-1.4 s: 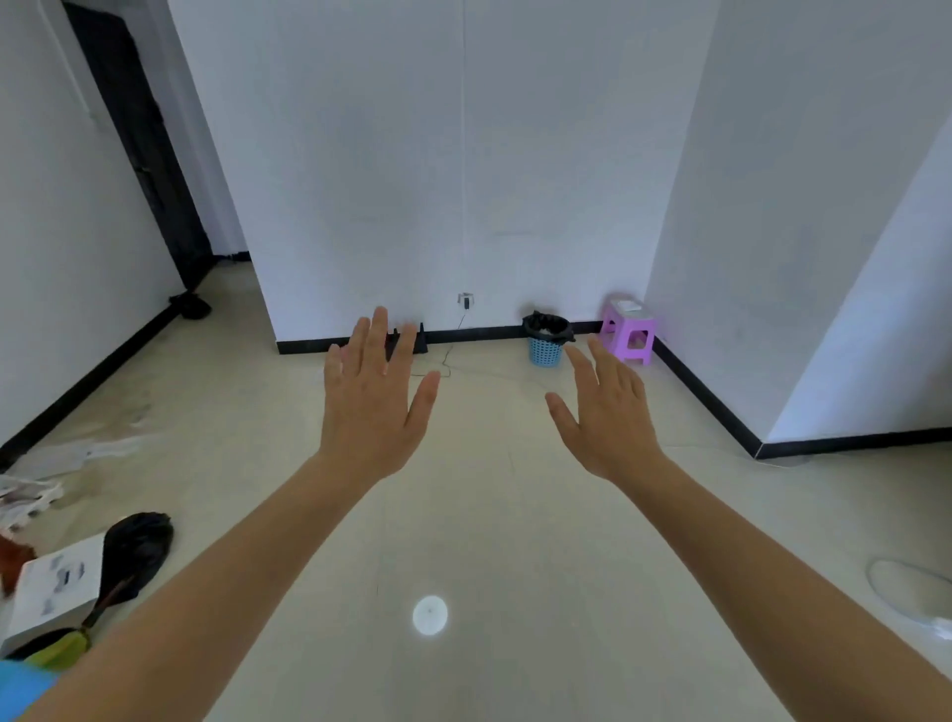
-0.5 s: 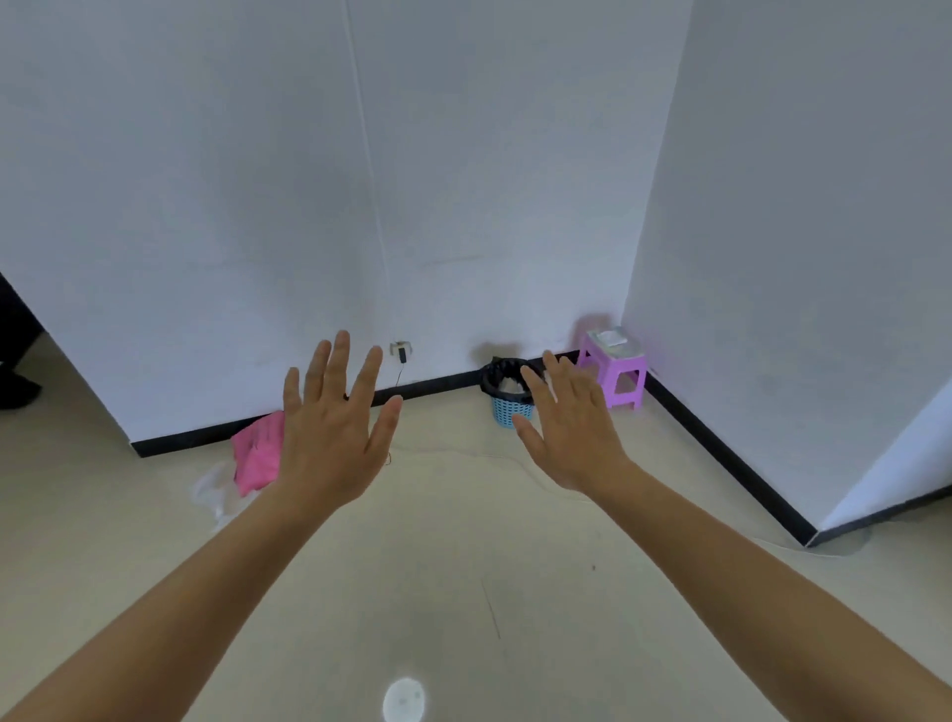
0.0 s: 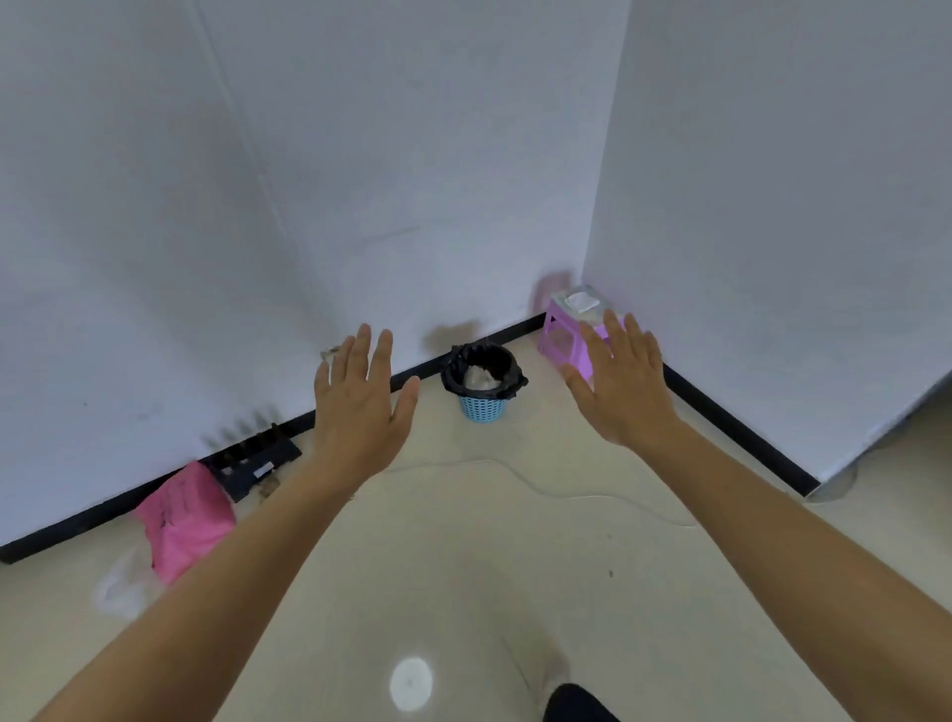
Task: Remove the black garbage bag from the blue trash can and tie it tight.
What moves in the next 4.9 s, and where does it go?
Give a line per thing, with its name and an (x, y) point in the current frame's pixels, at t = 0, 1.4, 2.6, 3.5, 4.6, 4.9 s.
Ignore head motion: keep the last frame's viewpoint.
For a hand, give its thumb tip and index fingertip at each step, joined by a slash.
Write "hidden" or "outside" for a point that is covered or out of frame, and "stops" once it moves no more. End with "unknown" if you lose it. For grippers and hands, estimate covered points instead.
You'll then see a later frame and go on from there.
black garbage bag: (482, 371) (482, 371) (494, 364) (494, 348) (499, 361) (493, 362)
left hand: (411, 379)/(382, 331) (459, 351)/(448, 347) (469, 351)/(466, 351) (471, 305)/(464, 293) (489, 349)/(465, 326) (482, 333)/(474, 332)
right hand: (568, 362)/(587, 324) (512, 363)/(528, 368) (521, 351)/(524, 356) (524, 316)/(531, 315) (511, 357)/(528, 342) (506, 349)/(519, 343)

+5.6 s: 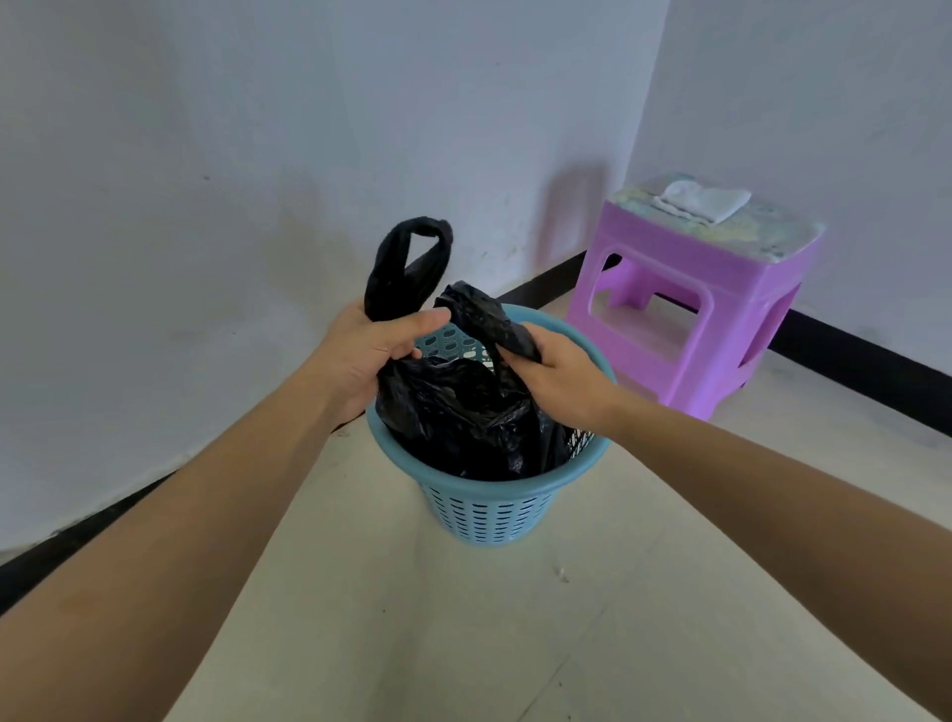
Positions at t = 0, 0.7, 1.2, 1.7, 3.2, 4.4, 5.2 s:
black garbage bag: (469, 409) (476, 404) (476, 419) (469, 425) (486, 418) (470, 414) (478, 418)
left hand: (451, 320)/(426, 321) (378, 286)/(410, 301) (450, 375)/(448, 360) (462, 335)/(434, 383) (464, 324)/(494, 341) (434, 331)/(438, 318) (443, 353)/(451, 346)
right hand: (499, 347)/(505, 363) (559, 315)/(540, 345) (499, 362)/(507, 391) (475, 383)/(487, 414) (554, 274)/(534, 258) (480, 371)/(475, 380) (509, 317)/(511, 324)

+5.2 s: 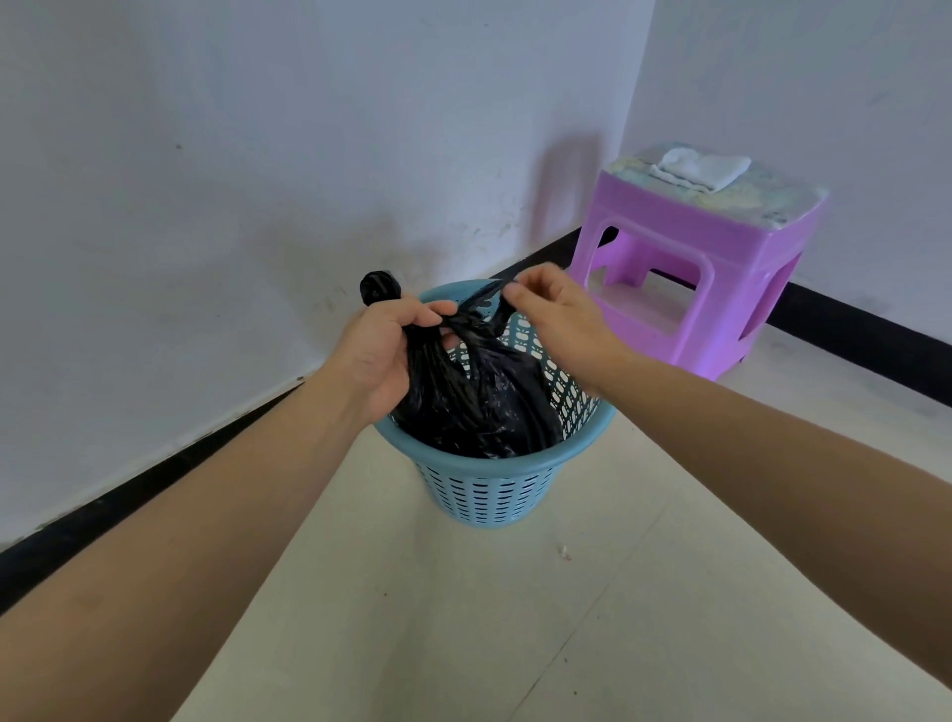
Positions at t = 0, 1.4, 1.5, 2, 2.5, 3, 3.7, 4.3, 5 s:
black garbage bag: (476, 395) (500, 378) (501, 376) (493, 390) (490, 388) (490, 390) (488, 384) (485, 394) (482, 392)
left hand: (438, 327)/(446, 318) (367, 327)/(376, 325) (366, 304)/(380, 318) (404, 254)/(419, 303) (447, 311)/(441, 309) (455, 328)/(438, 314) (450, 285)/(464, 294) (437, 310)/(461, 316) (468, 328)/(472, 317)
right hand: (506, 288)/(508, 295) (652, 315)/(657, 315) (644, 304)/(656, 313) (539, 264)/(556, 254) (556, 326)/(562, 312) (513, 307)/(515, 311) (512, 276)/(525, 310) (496, 312)/(493, 335) (482, 325)/(506, 341)

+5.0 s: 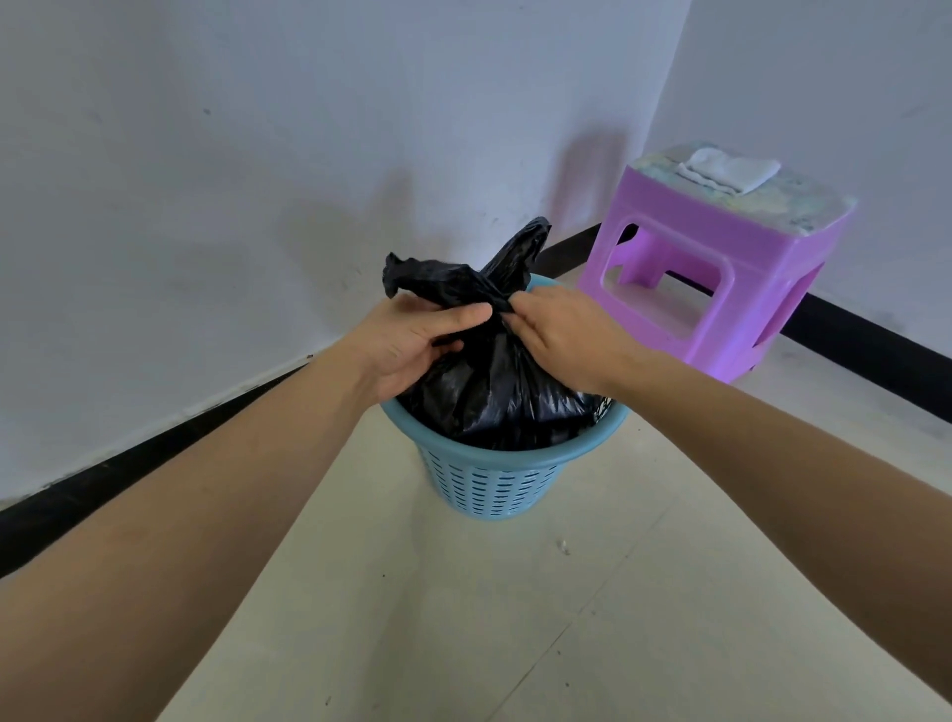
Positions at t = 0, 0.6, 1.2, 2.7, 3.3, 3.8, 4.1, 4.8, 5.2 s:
black garbage bag: (498, 380) (498, 376) (501, 380) (485, 345) (494, 371) (485, 373) (482, 380) (471, 373) (463, 383)
left hand: (489, 313)/(494, 303) (470, 313)/(492, 297) (483, 285)/(462, 311) (456, 289)/(445, 276) (453, 314)/(433, 285) (454, 332)/(428, 297) (453, 305)/(445, 284) (449, 293)/(459, 269) (438, 303)/(422, 287)
right hand: (503, 312)/(525, 330) (522, 296)/(510, 300) (501, 315)/(498, 312) (517, 295)/(519, 303) (483, 312)/(472, 263) (488, 332)/(481, 271) (477, 332)/(484, 306) (466, 320)/(470, 301) (470, 353)/(473, 346)

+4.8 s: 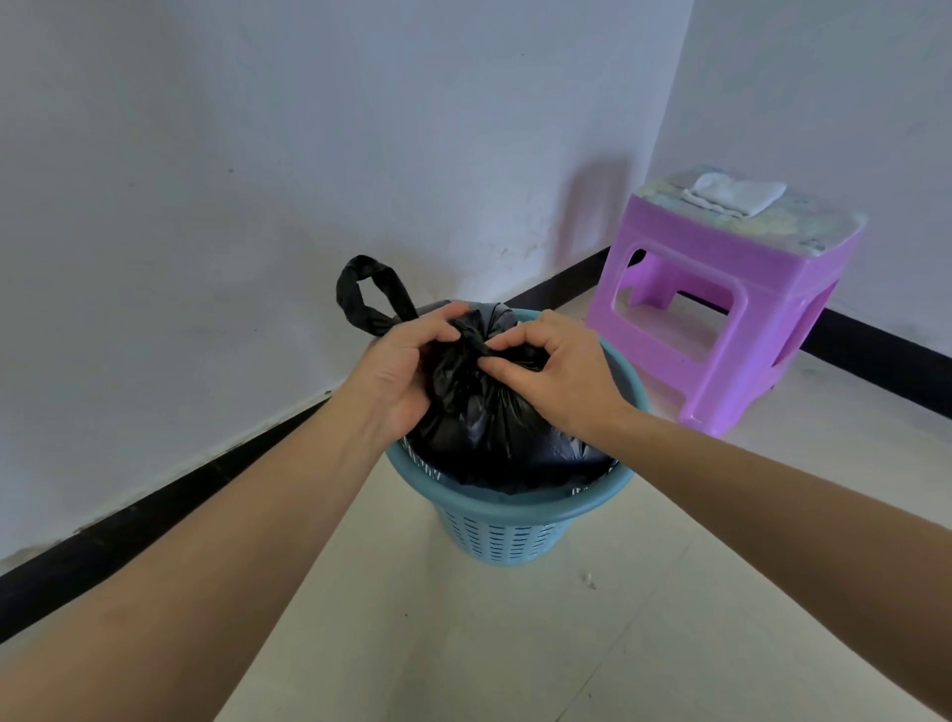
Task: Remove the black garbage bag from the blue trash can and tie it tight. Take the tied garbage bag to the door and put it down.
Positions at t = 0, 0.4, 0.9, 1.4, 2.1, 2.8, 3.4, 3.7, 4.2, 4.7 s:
left hand: (464, 332)/(473, 308) (453, 342)/(437, 326) (429, 308)/(437, 323) (417, 314)/(433, 335) (455, 306)/(402, 229) (458, 356)/(454, 364) unknown
right hand: (481, 357)/(484, 339) (486, 390)/(489, 383) (489, 360)/(488, 353) (567, 354)/(553, 365) (541, 351)/(544, 346) (517, 401)/(515, 332) unknown

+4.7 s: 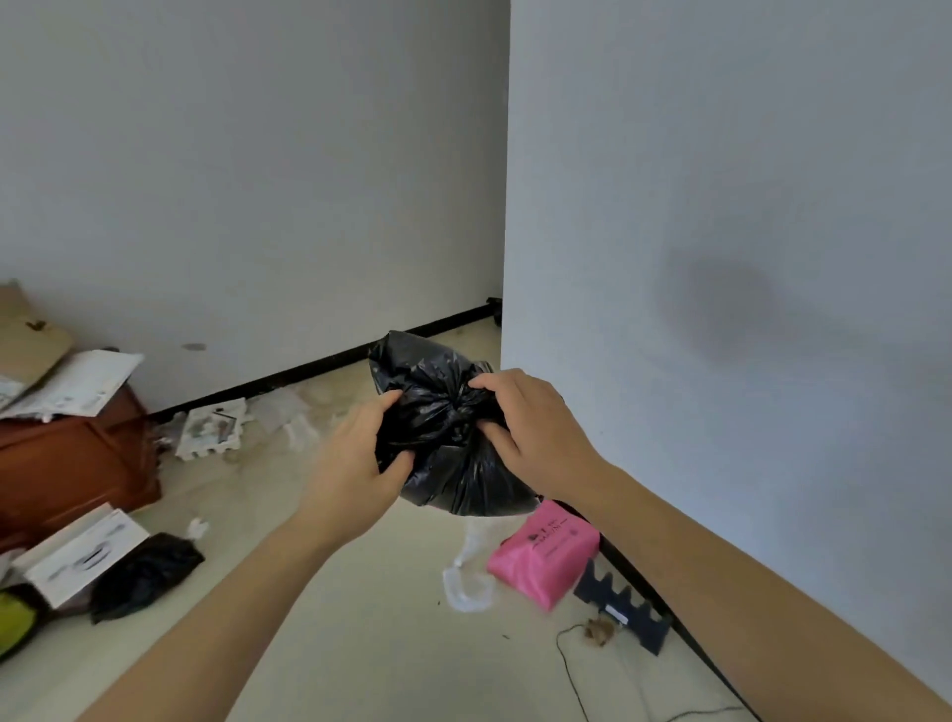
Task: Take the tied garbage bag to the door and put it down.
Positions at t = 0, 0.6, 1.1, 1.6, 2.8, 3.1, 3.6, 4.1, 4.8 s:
black garbage bag: (446, 427) (426, 278) (394, 227) (426, 194) (471, 241) (477, 281) (480, 301) stops
left hand: (409, 450)/(401, 392) (401, 273)/(398, 245) (374, 216)/(372, 198) (409, 182)/(411, 169) (459, 226)/(458, 227) (466, 266)/(465, 269) (472, 285)/(468, 284) (471, 229)/(468, 224) (388, 161)/(375, 153)
right hand: (487, 420)/(475, 384) (444, 260)/(440, 245) (403, 211)/(402, 197) (432, 181)/(434, 161) (474, 226)/(480, 225) (480, 269)/(485, 270) (488, 289)/(490, 291) (489, 231)/(496, 228) (415, 162)/(412, 152)

